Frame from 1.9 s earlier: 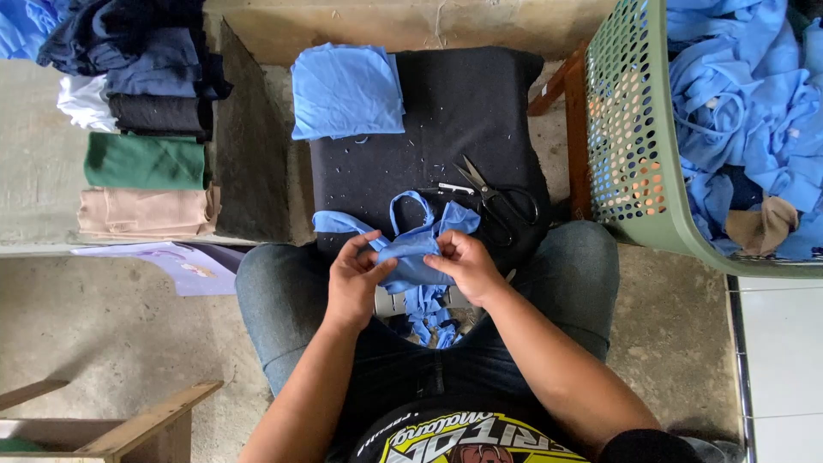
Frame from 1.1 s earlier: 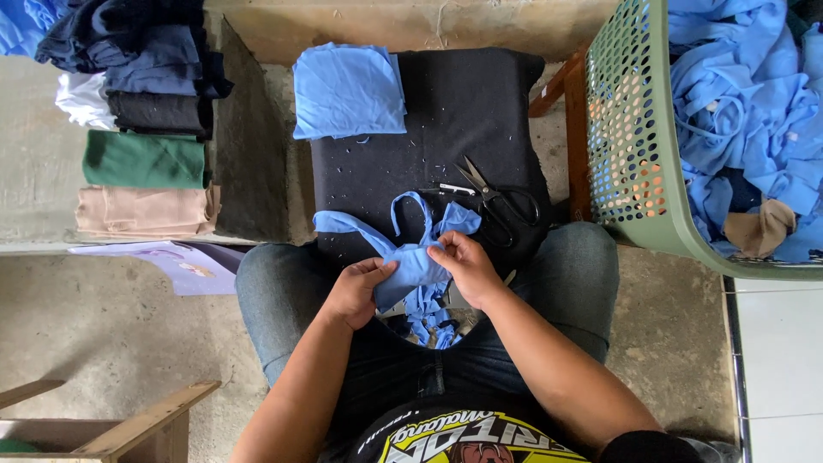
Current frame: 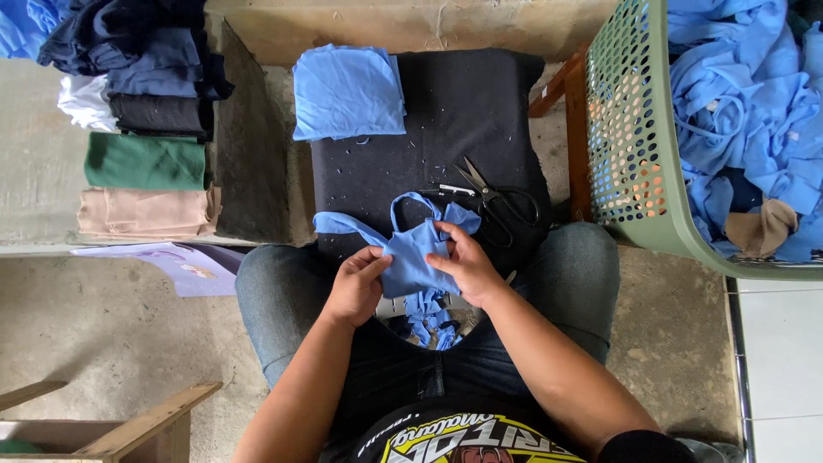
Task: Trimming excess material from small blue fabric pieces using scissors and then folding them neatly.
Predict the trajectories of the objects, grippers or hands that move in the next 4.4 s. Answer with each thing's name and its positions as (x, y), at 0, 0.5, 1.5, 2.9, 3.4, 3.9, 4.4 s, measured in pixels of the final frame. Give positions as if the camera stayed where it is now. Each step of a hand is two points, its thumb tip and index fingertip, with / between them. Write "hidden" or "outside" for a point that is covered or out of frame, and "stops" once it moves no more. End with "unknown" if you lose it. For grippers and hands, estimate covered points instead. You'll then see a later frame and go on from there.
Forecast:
black-handled scissors: (491, 195) (491, 195) (491, 195) (491, 195) (488, 194) (494, 197) (523, 234)
left hand: (391, 256)/(392, 254) (403, 258)/(398, 263) (389, 259)/(381, 240) (407, 261)/(404, 257) (394, 263)/(385, 228) (395, 262)/(393, 238) (397, 266)/(394, 238)
right hand: (424, 262)/(432, 225) (420, 261)/(424, 231) (433, 244)/(434, 228) (428, 264)/(422, 219) (503, 217)/(506, 194) (502, 227)/(513, 199) (517, 266)/(524, 240)

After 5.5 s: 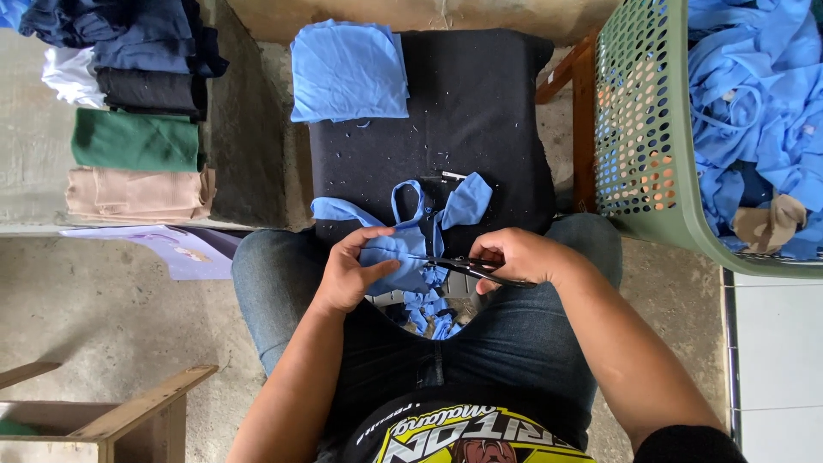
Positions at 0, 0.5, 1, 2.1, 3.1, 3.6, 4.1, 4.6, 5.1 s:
right hand: (472, 299)/(473, 272) (466, 297)/(468, 274) (466, 295)/(470, 275) (472, 290)/(478, 275) (465, 301)/(471, 280) (455, 304)/(465, 282) (452, 302)/(467, 282) (455, 296)/(472, 283) (458, 297)/(476, 284)

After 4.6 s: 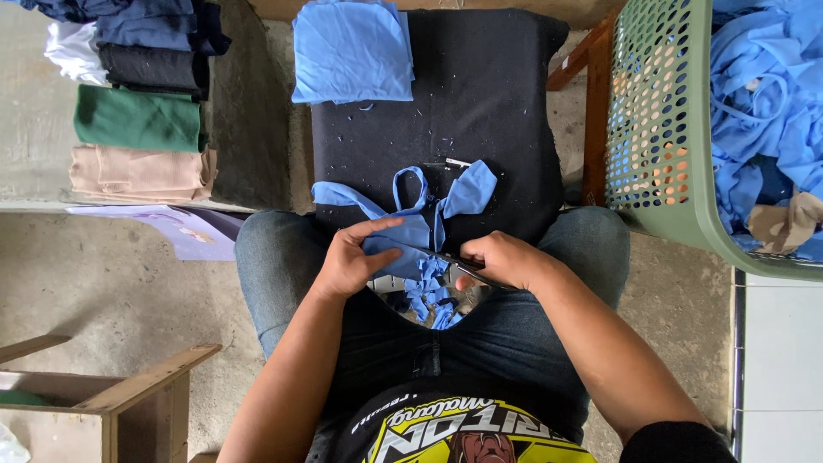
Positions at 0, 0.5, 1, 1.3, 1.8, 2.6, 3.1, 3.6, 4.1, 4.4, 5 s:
rectangular blue fabric piece: (401, 252) (403, 252) (404, 254) (406, 257) (407, 258) (409, 262) (409, 270) (410, 272) stops
left hand: (401, 252)/(403, 216) (402, 254)/(404, 219) (403, 255)/(405, 219) (405, 256)/(407, 218) (405, 256)/(406, 218) (407, 259)/(408, 221) (401, 253)/(412, 224) (404, 259)/(416, 226) stops
right hand: (454, 286)/(473, 274) (457, 287)/(476, 275) (455, 295)/(468, 280) (442, 293)/(464, 279) (440, 292)/(465, 280) (444, 291)/(469, 278) (447, 300)/(467, 284) stops

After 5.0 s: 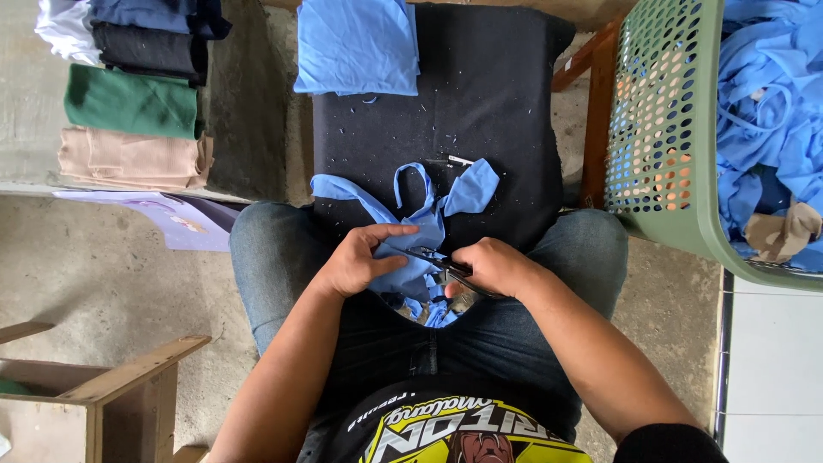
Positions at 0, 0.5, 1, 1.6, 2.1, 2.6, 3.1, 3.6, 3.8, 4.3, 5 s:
black-handled scissors: (442, 265) (443, 266) (441, 265) (440, 267) (438, 266) (439, 266) (440, 267) (501, 201) (527, 190) stops
rectangular blue fabric piece: (410, 274) (411, 273) (411, 278) (411, 278) (410, 279) (410, 280) (410, 281) (406, 272) (402, 264) (400, 248) (437, 246)
left hand: (408, 260)/(419, 227) (409, 262)/(419, 225) (412, 266)/(422, 229) (411, 267)/(423, 231) (413, 268)/(424, 230) (412, 270)/(424, 231) (412, 273)/(424, 232) (407, 264)/(412, 202) (397, 252)/(396, 198) (389, 235)/(382, 190) (396, 232)/(371, 194)
right hand: (440, 296)/(470, 281) (441, 298)/(465, 283) (437, 299)/(455, 283) (436, 300)/(454, 283) (434, 296)/(461, 282) (434, 296)/(465, 283) (438, 299)/(449, 283) (481, 217)/(495, 219) (503, 198)/(524, 215) (514, 201)/(541, 199) (439, 232)/(444, 236)

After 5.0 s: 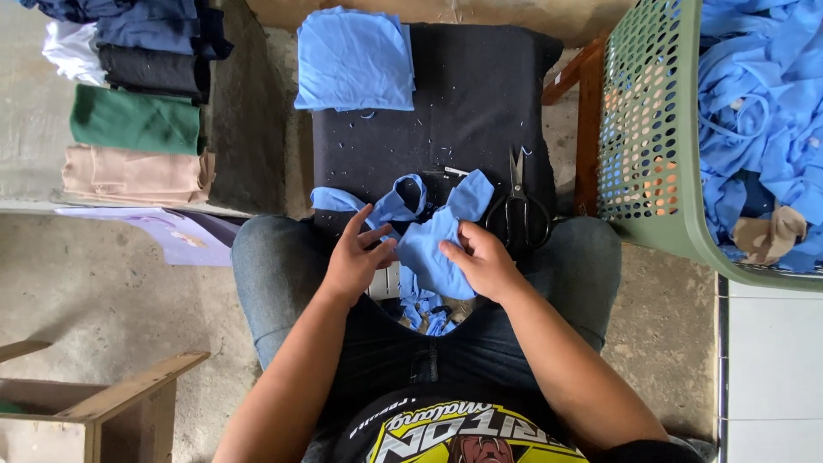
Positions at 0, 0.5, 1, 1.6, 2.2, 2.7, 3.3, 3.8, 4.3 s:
rectangular blue fabric piece: (435, 255) (424, 242) (418, 243) (413, 237) (379, 174) (349, 68) (350, 62) stops
left hand: (394, 242)/(369, 206) (370, 224)/(411, 222) (389, 241)/(388, 218) (386, 245)/(382, 234) (345, 192)/(349, 172) (313, 79)/(312, 51) (339, 89)/(318, 39) (401, 219)/(395, 182) (390, 218)/(391, 190)
right hand: (436, 241)/(441, 245) (446, 237)/(444, 213) (448, 243)/(462, 189) (444, 241)/(447, 228) (415, 172)/(408, 167) (383, 63)/(378, 48) (360, 97)/(367, 40) (468, 225)/(466, 293) unknown

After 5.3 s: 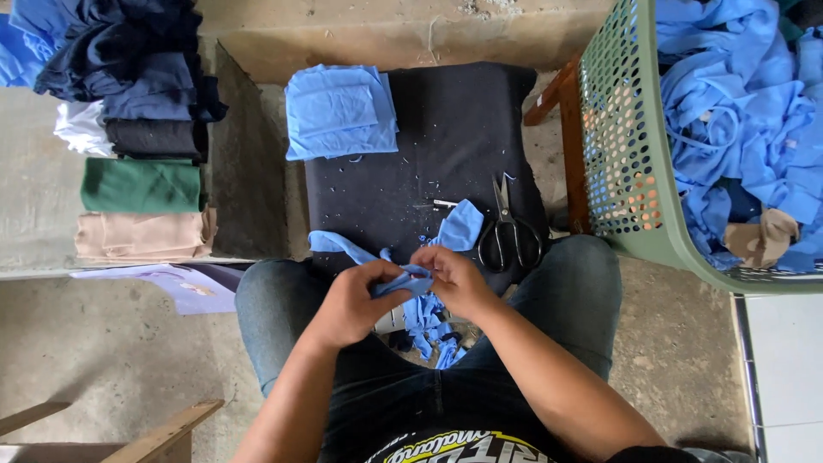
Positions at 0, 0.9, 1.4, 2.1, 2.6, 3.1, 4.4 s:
long blue fabric strip: (338, 244) (377, 266) (382, 276) (420, 284) (399, 288) (391, 278) (400, 269)
looped blue fabric scrap: (409, 280) (431, 314) hidden hidden hidden hidden hidden
left hand: (408, 296)/(410, 282) (379, 271)/(377, 263) (365, 284)/(370, 278) (422, 319)/(418, 302) (381, 274)/(393, 275) (407, 292)/(397, 279) (375, 279)/(361, 249)
right hand: (419, 278)/(407, 253) (451, 326)/(456, 320) (426, 276)/(425, 269) (422, 260)/(411, 258) (405, 308)/(425, 322) (393, 298)/(405, 266) (420, 284)/(419, 247)

